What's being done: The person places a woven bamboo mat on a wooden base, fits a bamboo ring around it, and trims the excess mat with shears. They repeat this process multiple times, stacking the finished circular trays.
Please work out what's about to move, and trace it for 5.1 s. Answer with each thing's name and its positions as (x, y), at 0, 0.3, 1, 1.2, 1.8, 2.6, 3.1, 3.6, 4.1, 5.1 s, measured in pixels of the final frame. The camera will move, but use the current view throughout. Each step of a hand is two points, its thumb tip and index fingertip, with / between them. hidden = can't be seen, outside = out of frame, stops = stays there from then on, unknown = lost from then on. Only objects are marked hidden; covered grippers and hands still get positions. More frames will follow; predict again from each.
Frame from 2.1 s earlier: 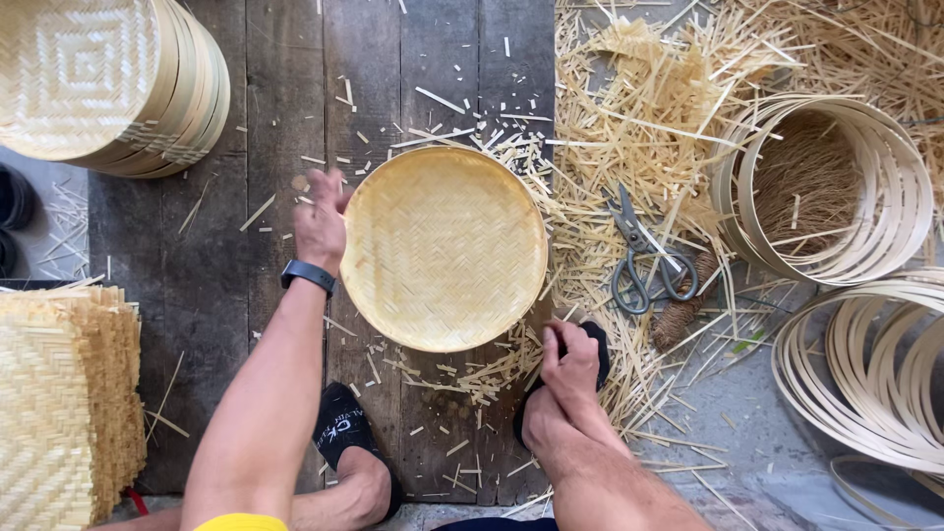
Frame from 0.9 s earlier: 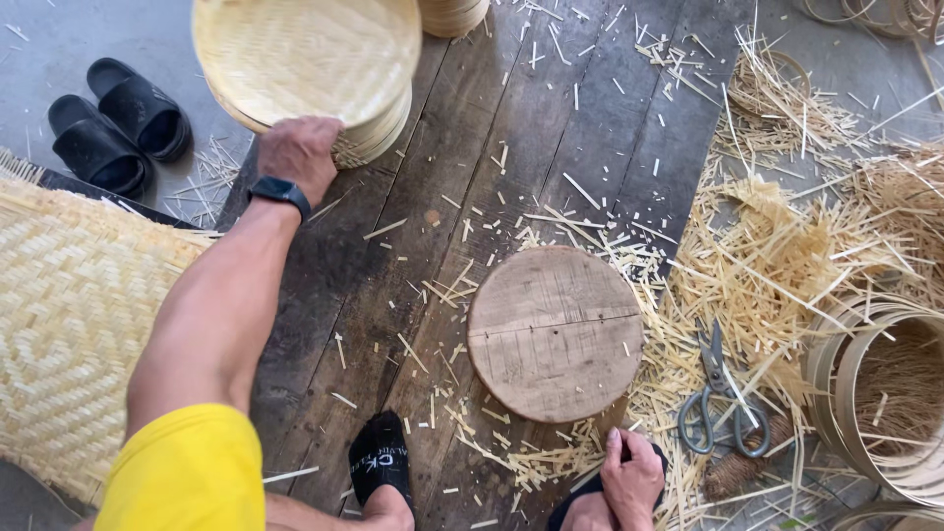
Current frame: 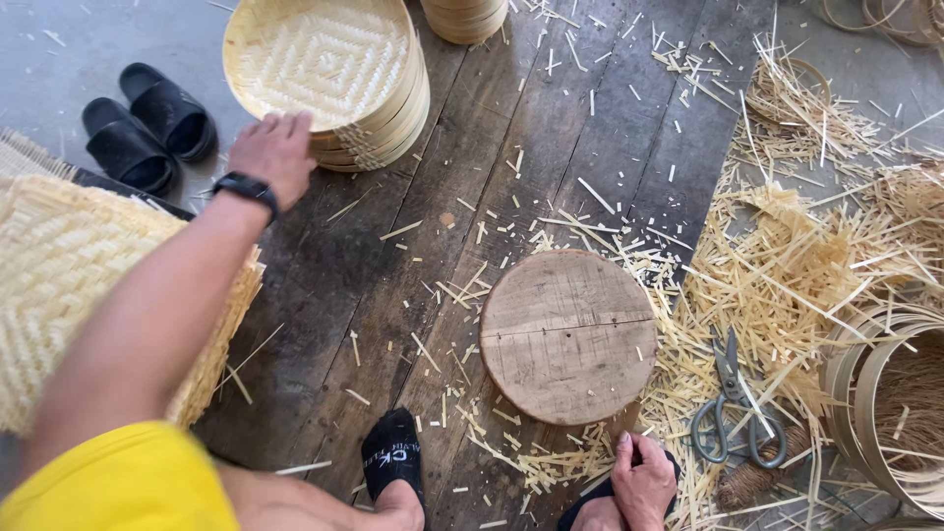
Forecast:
woven bamboo mat: (81, 295) (104, 302) (125, 289) (148, 288) (290, 185) (557, 357) (618, 381) (562, 358) (541, 338) (594, 382)
left hand: (315, 160)/(304, 110) (214, 360)/(118, 306) (203, 342)/(193, 332) (218, 324)/(212, 324) (314, 319)/(308, 328) (483, 344)/(472, 336) (584, 445)/(590, 442) (495, 345)/(482, 334) (491, 329)/(476, 317) (607, 339)/(645, 352)
right hand: (624, 434)/(627, 438) (625, 434)/(627, 437) (627, 448)/(629, 446) (629, 450)/(627, 446) (638, 446)/(632, 445) (640, 408)/(678, 403) (564, 420)/(581, 377) (560, 415)/(580, 372) (866, 451)/(919, 456) outside

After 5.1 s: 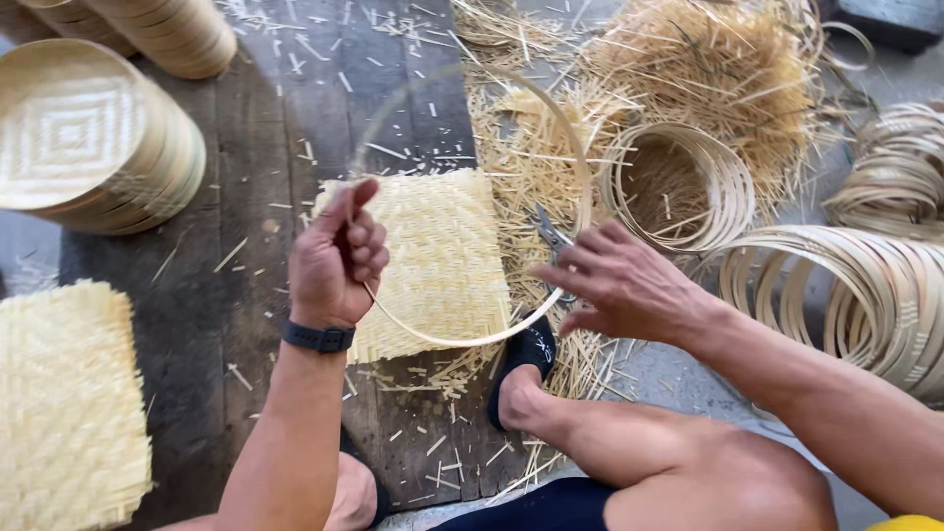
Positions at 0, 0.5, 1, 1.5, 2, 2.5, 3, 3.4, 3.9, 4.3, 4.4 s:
thin bamboo ring: (472, 207) (514, 375) (497, 332) (424, 265) (419, 244) (424, 287) (419, 244) (418, 265) (418, 258) (422, 267) (422, 266)
left hand: (337, 186)/(377, 187) (399, 236)/(417, 309) (370, 231)/(414, 276) (275, 200)/(315, 224) (276, 207)/(289, 239) (317, 214)/(323, 247) (320, 256)/(309, 246) (334, 274)/(333, 240) (337, 266)/(333, 260) stops
right hand: (548, 309)/(539, 263) (420, 292)/(476, 278) (437, 246)/(466, 207) (544, 193)/(529, 174) (545, 192)/(529, 175) (540, 211)/(514, 210) (514, 213)/(512, 204) (496, 254)/(499, 248) (495, 246)/(497, 242) stops

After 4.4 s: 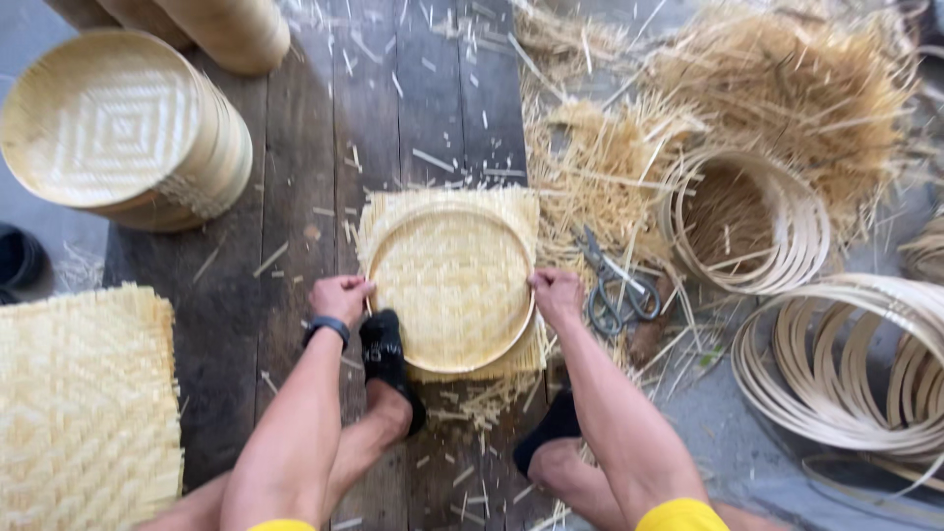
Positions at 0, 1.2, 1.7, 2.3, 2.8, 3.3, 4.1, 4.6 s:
woven bamboo mat: (451, 283) (458, 259) (456, 277) (455, 289) (454, 265) (447, 275) (454, 278) (463, 296)
left hand: (371, 284)/(360, 280) (448, 194)/(452, 189) (450, 193)/(447, 207) (403, 214)/(403, 242) (371, 239)/(359, 242) (361, 246)/(369, 264) (368, 244)/(354, 250) (443, 309)/(412, 265)
right hand: (532, 274)/(535, 269) (430, 280)/(433, 248) (475, 185)/(475, 191) (514, 197)/(509, 227) (577, 212)/(582, 221) (556, 256)/(559, 264) (551, 259)/(533, 271) (476, 278)/(478, 235)

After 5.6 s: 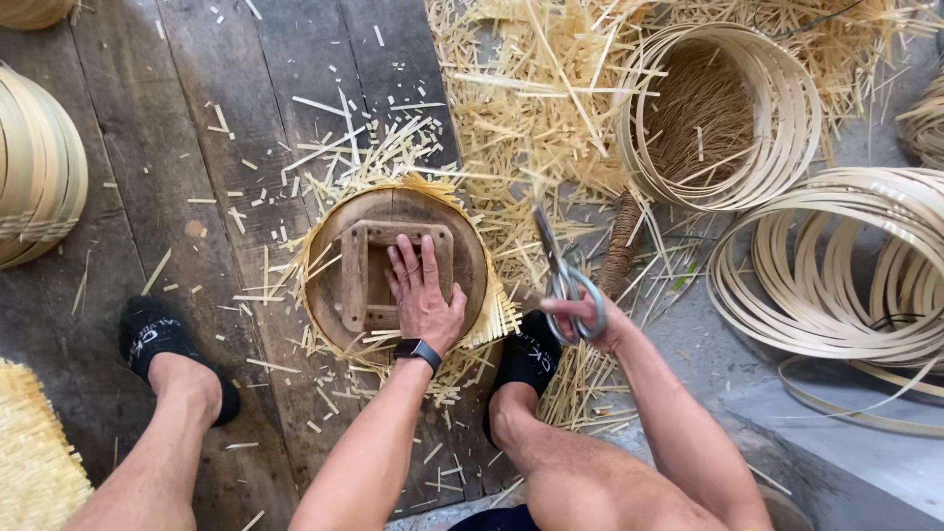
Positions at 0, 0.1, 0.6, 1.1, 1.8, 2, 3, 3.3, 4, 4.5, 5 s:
woven bamboo mat: (398, 271) (398, 271) (404, 274) (403, 282) (400, 293) (396, 298) (396, 297) (396, 296) (388, 306) stops
thin bamboo ring: (397, 271) (397, 271) (402, 274) (403, 282) (400, 293) (396, 298) (396, 297) (396, 296) (390, 306) stops
round wooden base: (397, 271) (397, 271) (401, 276) (401, 282) (400, 290) (395, 297) (396, 297) (396, 296) (391, 305) stops
metal shears: (562, 274) (559, 285) (517, 247) (522, 243) (492, 232) (495, 243) (477, 235) (499, 235) (459, 229) (467, 237) (480, 241)
left hand: (458, 286)/(426, 235) (456, 285)/(424, 235) (458, 297)/(428, 239) (448, 322)/(444, 254) (420, 346)/(450, 295) (451, 304)/(399, 269) (461, 331)/(416, 270) (458, 344)/(423, 274) (422, 374)/(419, 299) (451, 307)/(378, 264) (442, 340)/(401, 268)
right hand: (552, 297)/(556, 295) (548, 310)/(564, 312) (539, 266)/(547, 251) (517, 245)/(540, 231) (509, 252)/(529, 230) (516, 262)/(533, 240) (505, 256)/(519, 230) (510, 246)/(528, 233) (495, 236)/(502, 223) (495, 247)/(505, 234) (496, 247)/(514, 234)

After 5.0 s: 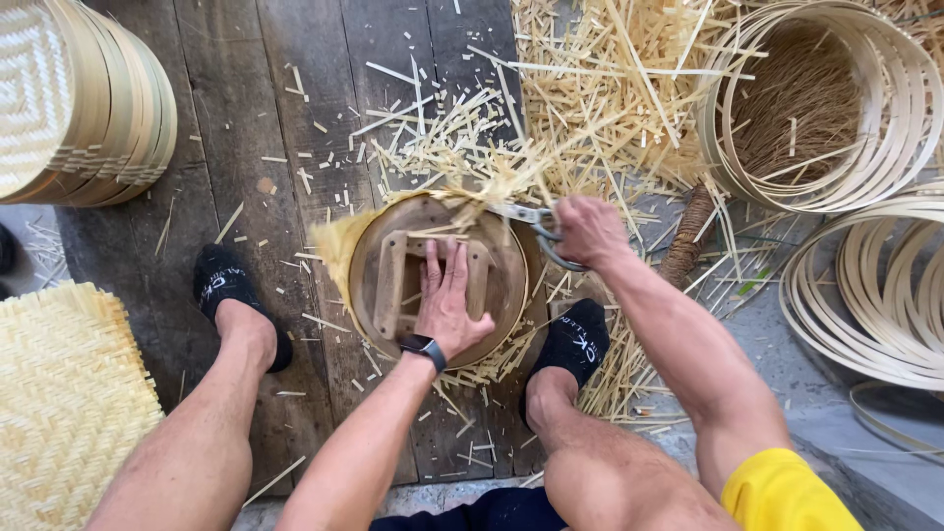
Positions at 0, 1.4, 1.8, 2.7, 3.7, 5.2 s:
woven bamboo mat: (438, 277) (443, 279) (447, 283) (448, 290) (444, 293) (465, 255)
thin bamboo ring: (440, 279) (443, 283) (447, 287) (448, 290) (444, 293) (465, 255)
round wooden base: (440, 280) (443, 283) (447, 287) (448, 290) (444, 293) (465, 254)
metal shears: (537, 220) (538, 226) (531, 229) (515, 219) (629, 180) (615, 200)
left hand: (486, 315)/(456, 237) (503, 309)/(456, 249) (491, 335)/(469, 260) (446, 362)/(482, 290) (464, 265)/(449, 280) (428, 334)/(415, 326)
right hand: (552, 227)/(572, 216) (562, 228)/(576, 219) (555, 230)/(573, 220) (545, 235)/(563, 217) (624, 214)/(668, 193) (545, 277)/(550, 275)

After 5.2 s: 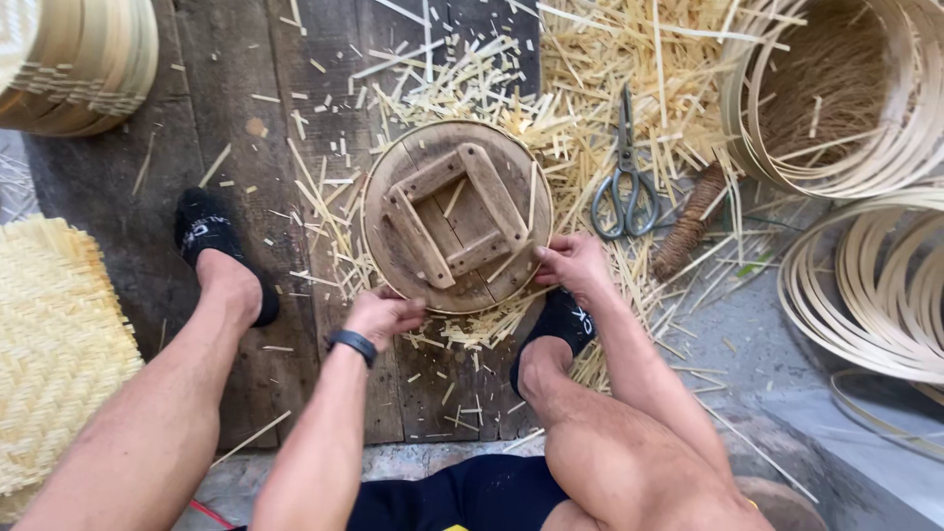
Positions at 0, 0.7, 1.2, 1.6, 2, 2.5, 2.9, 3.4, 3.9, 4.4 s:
woven bamboo mat: (457, 217) (408, 200) (363, 159) (392, 195) (407, 207) (404, 150) outside outside outside outside
thin bamboo ring: (457, 217) (408, 200) (363, 159) (392, 195) (407, 207) (404, 150) outside outside outside outside
round wooden base: (457, 217) (414, 205) (532, 264) (503, 286) (470, 251) (424, 203) stops
woven bamboo mat: (52, 347) (52, 347) (52, 347) (52, 347) (52, 347) (52, 347) (52, 347) (52, 347) (54, 338) outside
left hand: (415, 298)/(401, 290) (376, 263)/(352, 265) (277, 197)/(278, 169) (240, 121)/(287, 152) (432, 210)/(414, 187) (357, 259)/(370, 239) outside outside (120, 334)/(10, 319) outside
right hand: (539, 244)/(543, 243) (440, 213)/(455, 172) (636, 224)/(569, 196) (547, 227)/(494, 237) (539, 272)/(532, 276) (542, 267)/(541, 276) (545, 265)/(541, 271) (542, 260)/(546, 268) (541, 266)/(546, 277) (546, 257)/(542, 259)

